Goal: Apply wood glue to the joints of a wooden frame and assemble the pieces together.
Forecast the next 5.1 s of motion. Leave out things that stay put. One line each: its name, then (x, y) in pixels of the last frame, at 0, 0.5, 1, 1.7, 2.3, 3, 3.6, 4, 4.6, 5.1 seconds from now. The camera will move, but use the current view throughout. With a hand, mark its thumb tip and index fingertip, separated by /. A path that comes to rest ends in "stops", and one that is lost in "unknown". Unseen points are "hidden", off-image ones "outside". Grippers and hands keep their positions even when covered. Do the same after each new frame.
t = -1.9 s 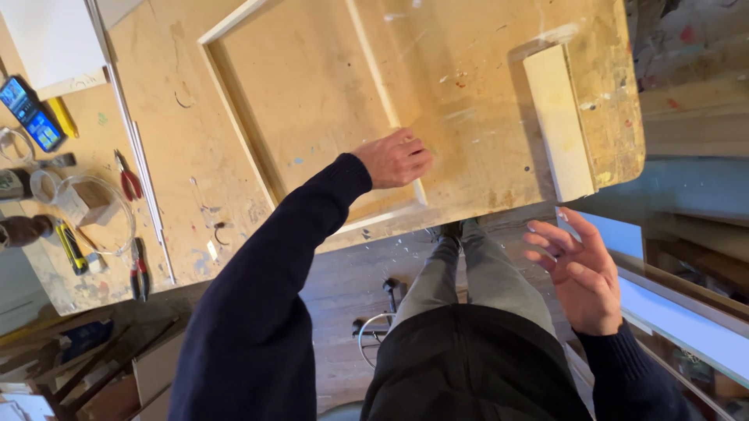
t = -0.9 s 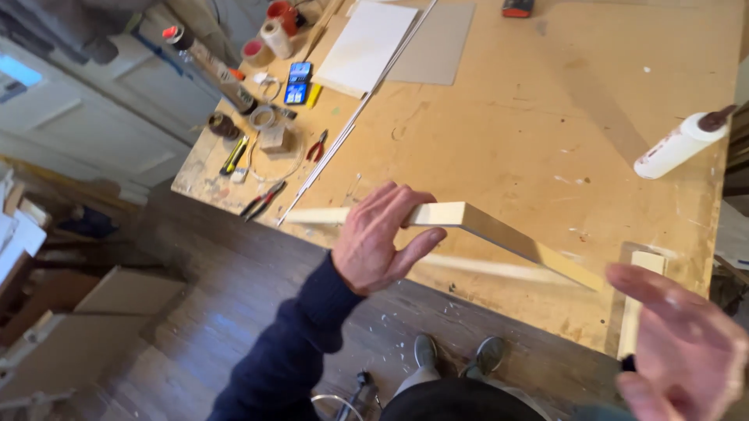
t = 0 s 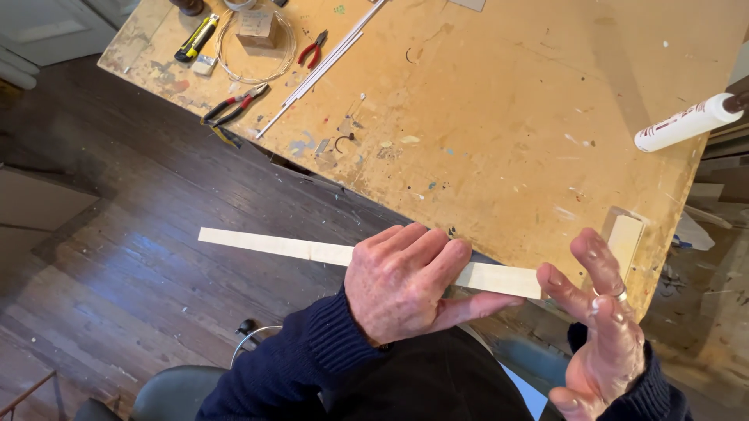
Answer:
light wooden frame: (360, 258) (362, 251) (363, 245) (359, 242) (357, 242) (365, 239) (385, 209) (381, 232) (416, 267) (351, 253)
left hand: (510, 297)/(450, 267) (509, 292)/(458, 253) (519, 302)/(465, 252) (515, 310)/(464, 255) (517, 321)/(456, 267) (502, 301)/(445, 255) (225, 199)/(257, 194) (214, 229)/(222, 189) (472, 305)/(469, 252) (467, 307)/(474, 252)
right hand: (560, 390)/(609, 293) (748, 419)/(642, 259) (588, 412)/(573, 272) (663, 418)/(641, 291) (610, 419)/(614, 306) (654, 407)/(731, 307) (520, 229)/(625, 170) (479, 263)/(583, 201) (487, 310)/(597, 272) (493, 414)/(572, 317)

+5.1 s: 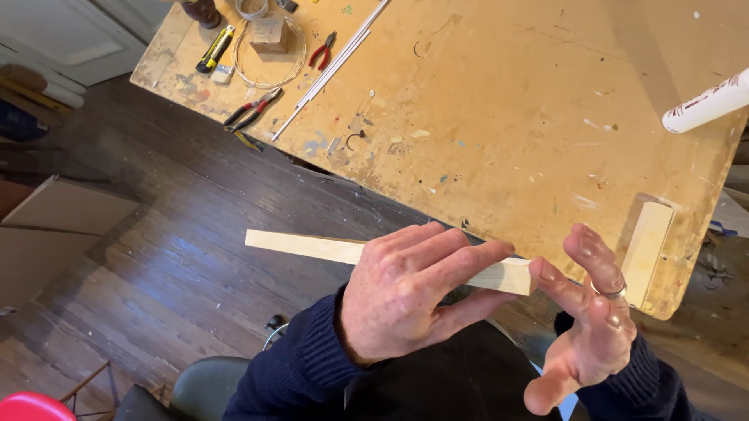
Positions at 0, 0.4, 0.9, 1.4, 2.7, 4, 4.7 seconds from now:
light wooden frame: (380, 255) (376, 255) (373, 251) (376, 250) (384, 257) (306, 280) (359, 269)
left hand: (502, 301)/(505, 245) (503, 301)/(508, 242) (502, 312)/(515, 260) (501, 320)/(520, 264) (504, 327)/(527, 271) (311, 277)/(311, 243) (465, 281)/(454, 251)
right hand: (537, 407)/(614, 306) outside/(627, 317) outside/(605, 242) outside/(635, 300) outside/(612, 307) (461, 339)/(414, 224) (513, 377)/(493, 252)

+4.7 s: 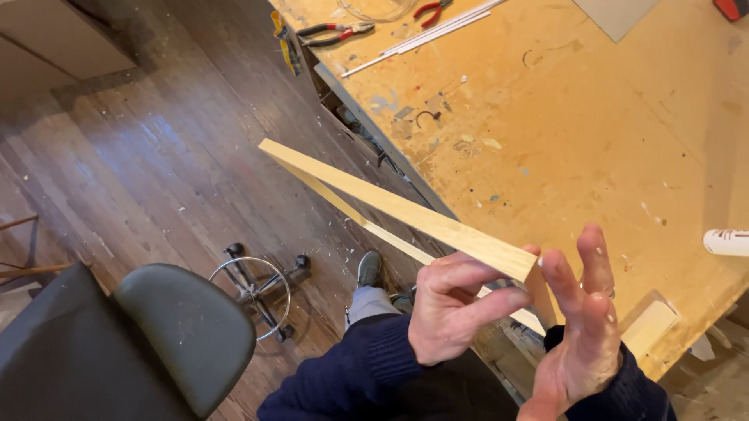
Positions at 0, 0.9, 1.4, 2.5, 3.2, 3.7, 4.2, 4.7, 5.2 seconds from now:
light wooden frame: (410, 228) (384, 219) (387, 225) (396, 225) (420, 224) (411, 215) (421, 232) (387, 237) (433, 266)
left hand: (520, 302)/(527, 267) (538, 319)/(546, 298) (536, 316)/(545, 274) (541, 325)/(553, 280) (525, 299)/(538, 258) (404, 193)/(424, 189) (317, 224)/(318, 185) (96, 163)/(121, 165) (431, 305)/(442, 215)
right hand: outside/(604, 298) outside/(650, 257) (715, 400)/(708, 343) outside/(701, 273) outside/(731, 318) (647, 355)/(696, 266) (564, 306)/(672, 243) (582, 289)/(672, 246) (550, 293)/(662, 248)

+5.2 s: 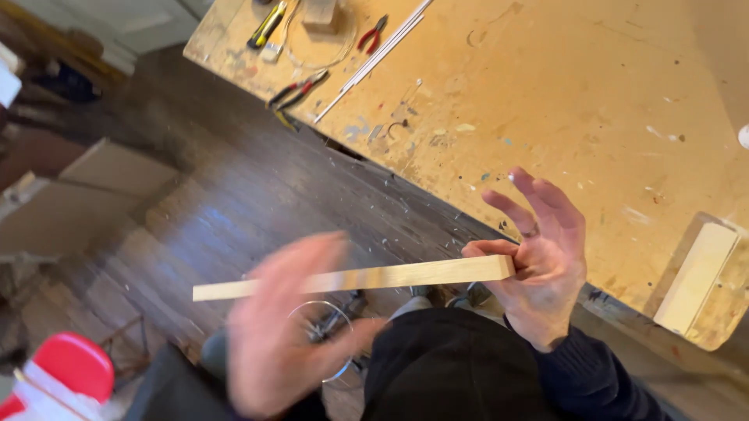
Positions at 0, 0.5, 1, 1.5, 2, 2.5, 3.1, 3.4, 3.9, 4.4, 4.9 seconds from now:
light wooden frame: (357, 280) (335, 273) (323, 265) (322, 261) (324, 264) (326, 262) (335, 261) (336, 261) (334, 261) (336, 256) (334, 264)
left hand: (358, 315)/(314, 242) (469, 295)/(473, 232) (476, 298)/(482, 232) (475, 305)/(488, 241) (479, 310)/(491, 246) (478, 309)/(491, 243) (477, 315)/(488, 250) (479, 315)/(490, 249) (475, 310)/(490, 244) (478, 310)/(493, 245) (470, 306)/(482, 242)
right hand: (472, 261)/(539, 183) (534, 335)/(638, 246) (573, 418)/(604, 294) (673, 420)/(622, 255) (674, 420)/(600, 272) outside/(668, 299) outside/(614, 256) outside/(697, 266) (570, 398)/(670, 309) outside/(669, 370) outside/(706, 271)

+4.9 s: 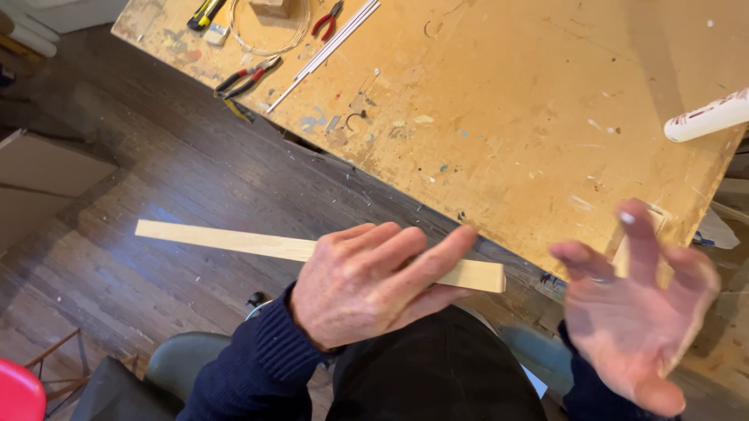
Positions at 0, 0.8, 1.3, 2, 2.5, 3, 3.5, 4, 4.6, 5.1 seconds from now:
light wooden frame: (314, 250) (348, 231) (367, 241) (376, 226) (373, 222) (353, 218) (353, 214) (357, 214) (351, 215) (347, 215)
left hand: (456, 292)/(472, 226) (139, 238)/(154, 201) (240, 277)/(172, 223) (486, 284)/(514, 214) (484, 282)/(522, 214) (476, 285)/(516, 222) (480, 283)/(515, 217) (480, 277)/(515, 215) (478, 280)/(514, 217) (473, 282)/(511, 218)
right hand: (670, 415)/(687, 254) (516, 237)/(566, 200) (509, 261)/(616, 203) (507, 381)/(635, 300) (549, 398)/(617, 295) (631, 413)/(618, 239) (637, 410)/(621, 278) (575, 406)/(618, 293) (624, 416)/(618, 265) (661, 389)/(631, 308)

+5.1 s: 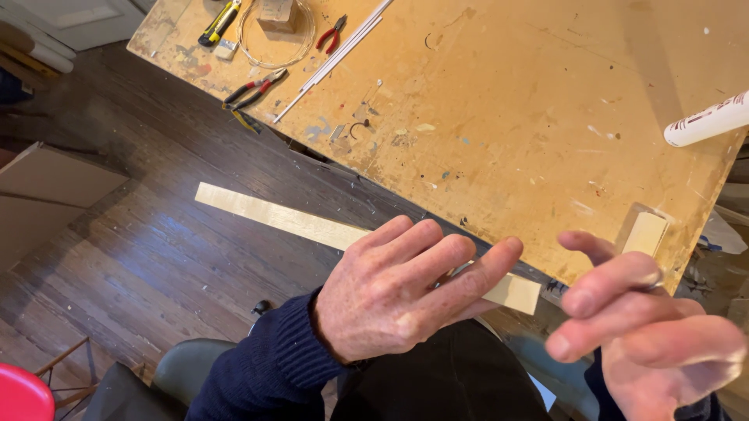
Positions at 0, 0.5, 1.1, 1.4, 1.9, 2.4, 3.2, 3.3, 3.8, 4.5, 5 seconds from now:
light wooden frame: (358, 240) (365, 242) (362, 244) (363, 241) (367, 241) (364, 243) (366, 241) (364, 242) (364, 245) (418, 248) (385, 232)
left hand: (481, 304)/(516, 243) (483, 301)/(519, 244) (484, 307)/(517, 249) (482, 308)/(515, 248) (483, 302)/(518, 244) (485, 306)/(520, 246) (486, 301)/(521, 243) (485, 301)/(520, 243) (485, 307)/(517, 248) (270, 193)/(266, 160) (200, 164)/(214, 141)
right hand: (674, 415)/(640, 331) outside/(611, 323) outside/(608, 285) outside/(611, 327) outside/(613, 327) outside/(623, 307) (635, 381)/(611, 343) (619, 375)/(608, 339) outside/(621, 314) outside (571, 321)/(672, 246)

